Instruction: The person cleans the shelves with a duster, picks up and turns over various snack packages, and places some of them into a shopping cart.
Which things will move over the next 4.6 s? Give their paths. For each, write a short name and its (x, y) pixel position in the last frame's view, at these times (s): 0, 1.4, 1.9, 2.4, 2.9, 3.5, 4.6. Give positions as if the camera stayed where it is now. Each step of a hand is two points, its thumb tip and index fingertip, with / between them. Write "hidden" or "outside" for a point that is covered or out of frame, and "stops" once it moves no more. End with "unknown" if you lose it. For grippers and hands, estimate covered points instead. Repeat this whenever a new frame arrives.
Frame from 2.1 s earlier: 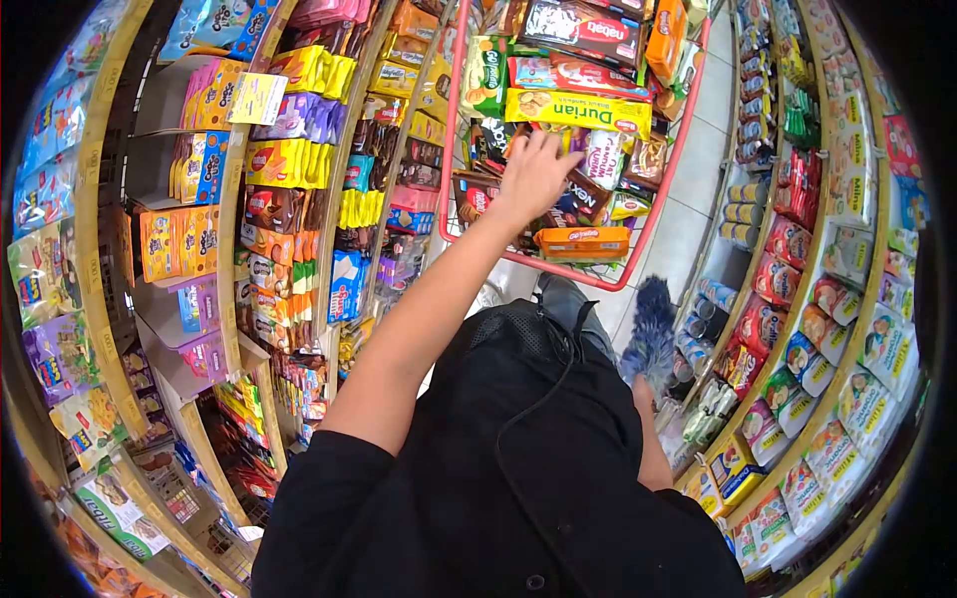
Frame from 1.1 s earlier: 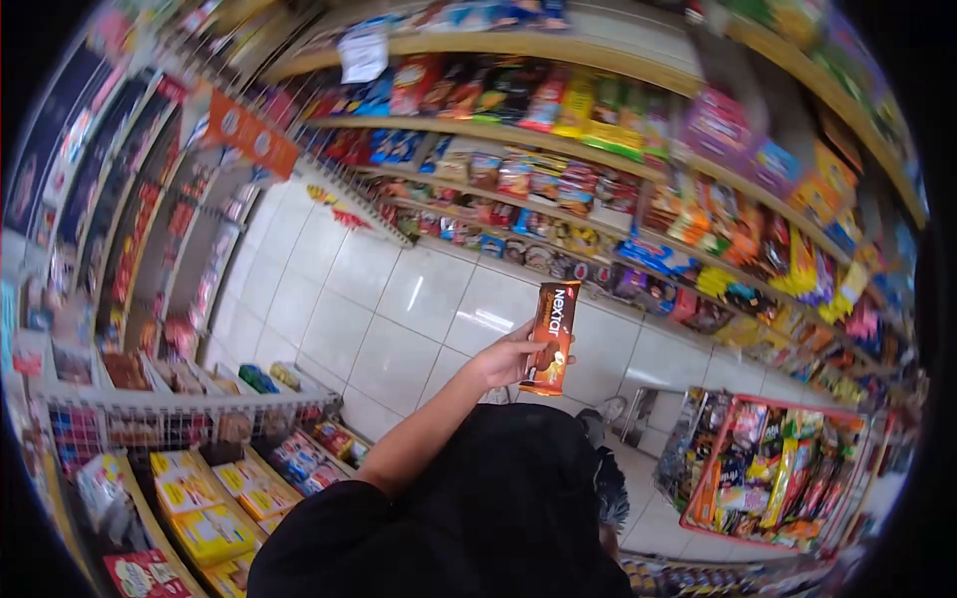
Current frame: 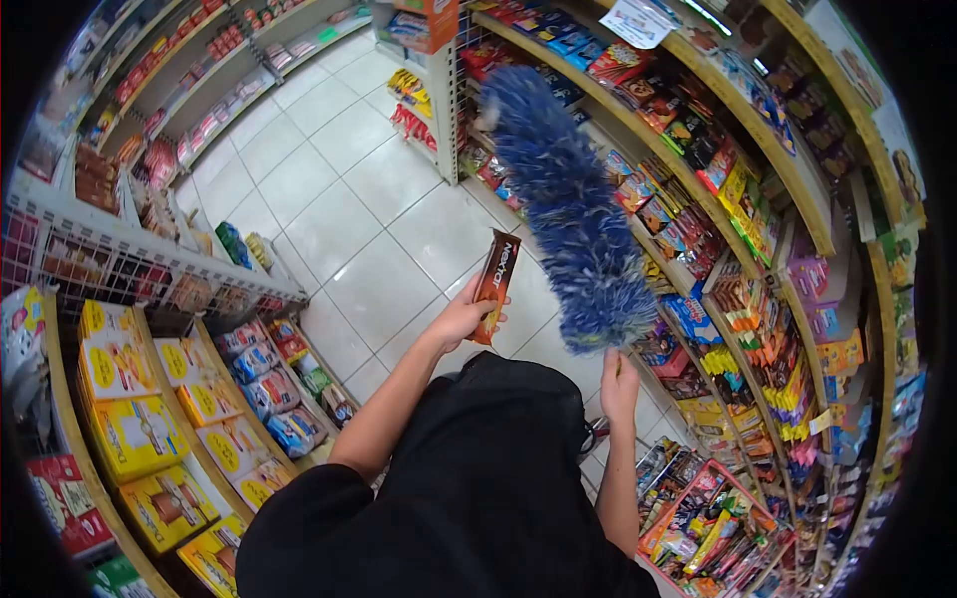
blue feather duster: (571, 217) (474, 246) (504, 222) (482, 252) (523, 221) (497, 253) (710, 503)
brown-orange Nextar cookie pack: (495, 286) hidden (484, 303) (490, 303) (495, 303) hidden (640, 356)
left hand: (496, 303)/(500, 279) (444, 234)/(467, 234) (492, 261)/(496, 258) (427, 238)/(470, 229) (480, 267)/(496, 268) (461, 247)/(491, 239) (658, 352)/(658, 365)
right hand: (608, 349)/(605, 363) (550, 355)/(559, 365) (571, 347)/(574, 361) (550, 361)/(560, 373) (571, 353)/(575, 370) (559, 372)/(569, 381) (669, 559)/(664, 566)

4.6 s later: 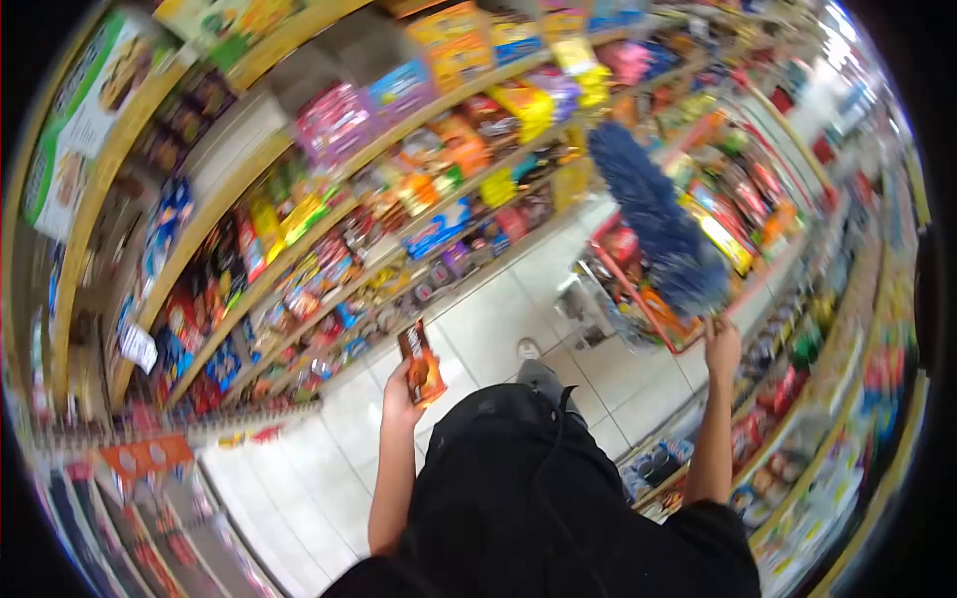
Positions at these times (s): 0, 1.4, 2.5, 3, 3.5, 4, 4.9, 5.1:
blue feather duster: (661, 224) (643, 220) (643, 220) (643, 220) (664, 232) (779, 364) (623, 465) (640, 453)
brown-orange Nextar cookie pack: (422, 363) (258, 324) (204, 301) stops
left hand: (409, 360)/(427, 354) (239, 328)/(241, 315) (265, 391)/(270, 381) (368, 398)/(376, 401) (446, 363)/(448, 366) (517, 322)/(517, 325) (677, 271)/(681, 260) (718, 289)/(720, 282)
right hand: (707, 320)/(716, 321) (245, 344)/(234, 323) (204, 332)/(199, 317) (490, 395)/(502, 398) (711, 324)/(722, 325) (681, 415)/(682, 420) (558, 472)/(543, 473) (575, 467)/(557, 472)

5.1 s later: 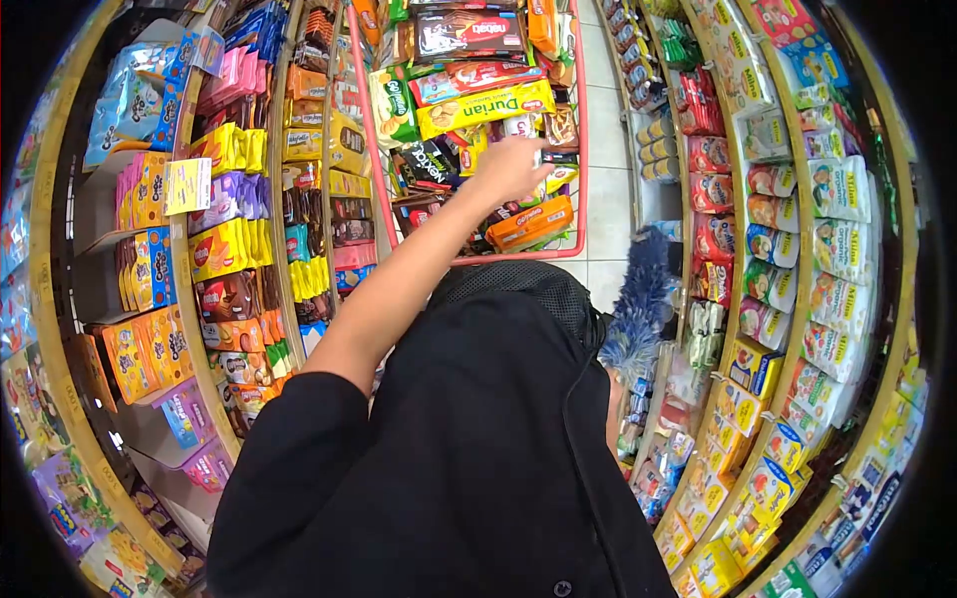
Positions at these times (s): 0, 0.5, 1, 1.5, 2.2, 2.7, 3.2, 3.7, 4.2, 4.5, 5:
blue feather duster: (639, 306) (617, 332) (645, 301) (715, 125) (430, 445) (509, 541) (532, 557) (500, 562) (508, 571) (487, 571) (465, 568)
navy-brown Arden cookie pack: (561, 132) (560, 139) (479, 208) (466, 404) (462, 480) (516, 514) (555, 534) (532, 546) (535, 551) (526, 556) (513, 573)
left hand: (550, 169)/(543, 153) (549, 153)/(552, 144) (385, 185)/(417, 165) (442, 375)/(462, 350) (452, 475)/(450, 468) (519, 543)/(511, 534) (544, 543)/(533, 534) (522, 554)/(518, 548) (518, 555)/(512, 551) (518, 562)/(512, 557) (512, 576)/(505, 567)
right hand: (604, 368)/(596, 381) (611, 373)/(606, 386) (632, 357)/(633, 369) (707, 232)/(704, 235) (518, 443)/(523, 426) (503, 542)/(497, 526) (525, 556)/(519, 542) (509, 554)/(507, 542) (513, 562)/(510, 547) (501, 564)/(500, 549) (483, 564)/(483, 548)

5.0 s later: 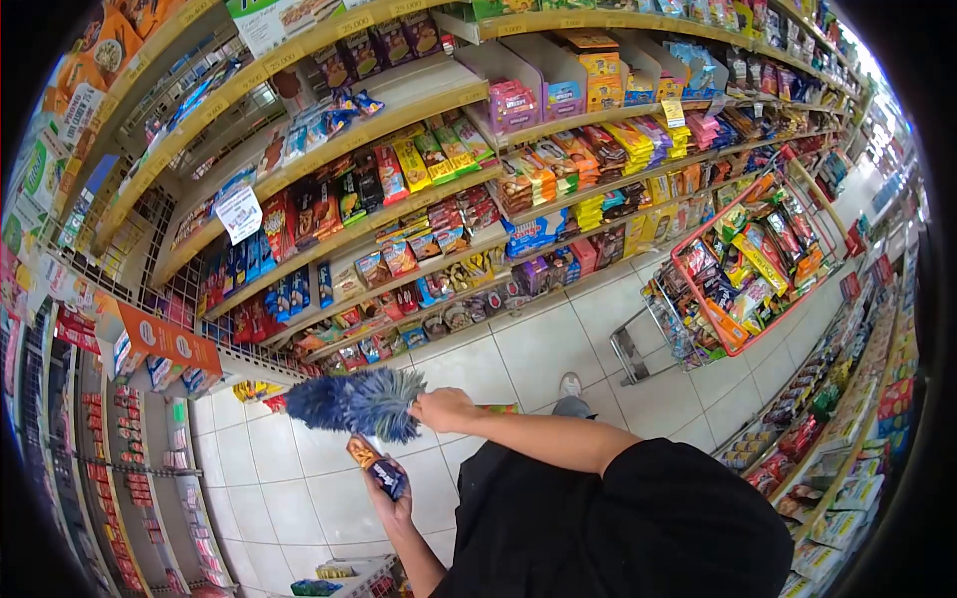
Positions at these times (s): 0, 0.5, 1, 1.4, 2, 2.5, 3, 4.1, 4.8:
blue feather duster: (359, 405) (344, 452) (348, 426) (362, 389) (354, 442) (338, 422) (362, 443) (424, 358) (611, 238)
navy-brown Arden cookie pack: (377, 466) (358, 412) (398, 479) (372, 458) (377, 464) (381, 470) hidden (404, 365) (506, 332)
left hand: (362, 469)/(377, 456) (356, 452)/(367, 434) (380, 469)/(380, 449) (367, 469)/(372, 451) (361, 449)/(373, 429) (363, 451)/(369, 435) (364, 440)/(375, 423) (417, 349)/(407, 340) (512, 337)/(506, 332)
right hand: (411, 412)/(426, 410) (406, 454)/(421, 448) (417, 427)/(430, 420) (429, 406)/(444, 406) (415, 446)/(429, 438) (404, 432)/(418, 427) (415, 448)/(428, 443) (468, 371)/(480, 392) (666, 274)/(673, 286)

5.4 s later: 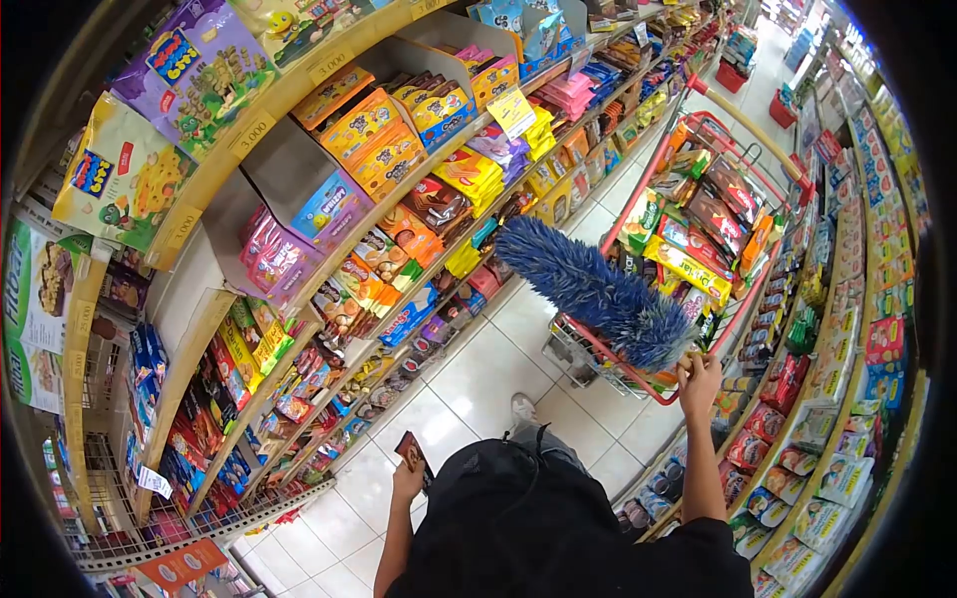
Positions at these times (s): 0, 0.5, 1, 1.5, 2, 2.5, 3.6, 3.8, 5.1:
navy-brown Arden cookie pack: (414, 457) (389, 453) (267, 467) (210, 460) (198, 468) (194, 460) hidden hidden hidden
left hand: (421, 462)/(415, 462) (400, 459)/(397, 456) (270, 472)/(263, 455) (205, 463)/(198, 449) (199, 478)/(199, 465) (204, 470)/(194, 460) (401, 453)/(399, 445) (458, 421)/(457, 418) (610, 296)/(628, 288)
right hand: (682, 366)/(692, 354) (677, 379)/(694, 365) (495, 475)/(507, 468) (229, 479)/(229, 461) (199, 478)/(207, 465) (200, 470)/(200, 457) (583, 459)/(586, 471) (665, 406)/(672, 413) (595, 518)/(586, 524)

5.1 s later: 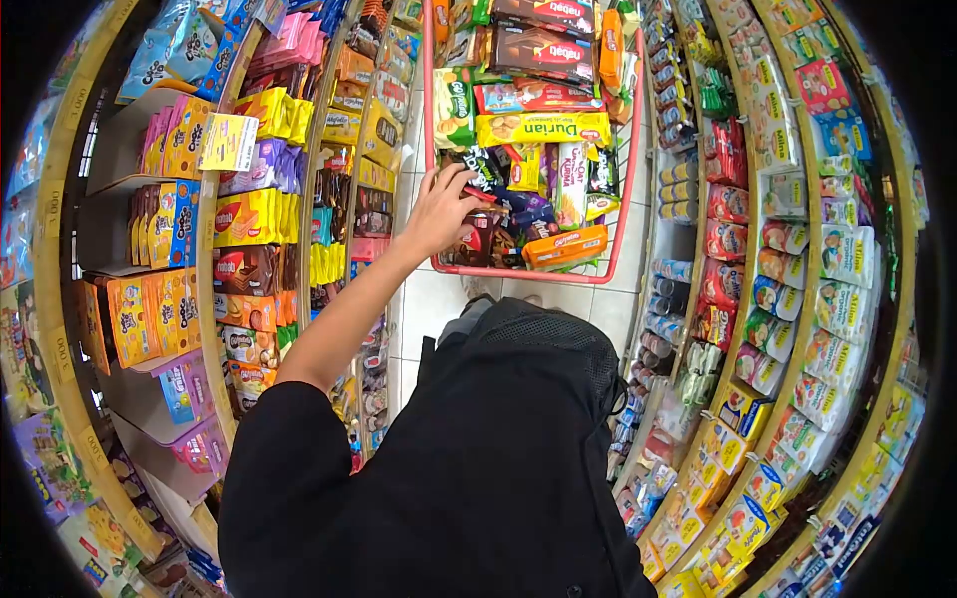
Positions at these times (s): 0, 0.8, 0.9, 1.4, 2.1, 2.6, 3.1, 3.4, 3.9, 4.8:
blue feather duster: hidden (596, 309) (592, 316) (427, 437) (403, 495) (410, 488) (405, 501) (393, 495) (377, 501) (423, 521)
brown Nabati wafer pack: (473, 232) (421, 422) (433, 450) (438, 494) (435, 528) (427, 541) (419, 552) (446, 529) (433, 549) (403, 544)
left hand: (467, 226)/(479, 205) (387, 449)/(392, 415) (410, 477)/(410, 454) (428, 519)/(427, 498) (429, 531)/(423, 521) (436, 545)/(426, 539) (440, 558)/(425, 557) (458, 535)/(449, 533) (444, 557)/(434, 554) (426, 554)/(422, 540)
right hand: (609, 410)/(607, 414) (643, 356)/(655, 355) (636, 342)/(650, 336) (522, 435)/(535, 415) (482, 496)/(499, 473) (472, 502)/(488, 479) (460, 505)/(475, 481) (459, 485)/(473, 461) (450, 482)/(466, 456) (485, 494)/(488, 465)

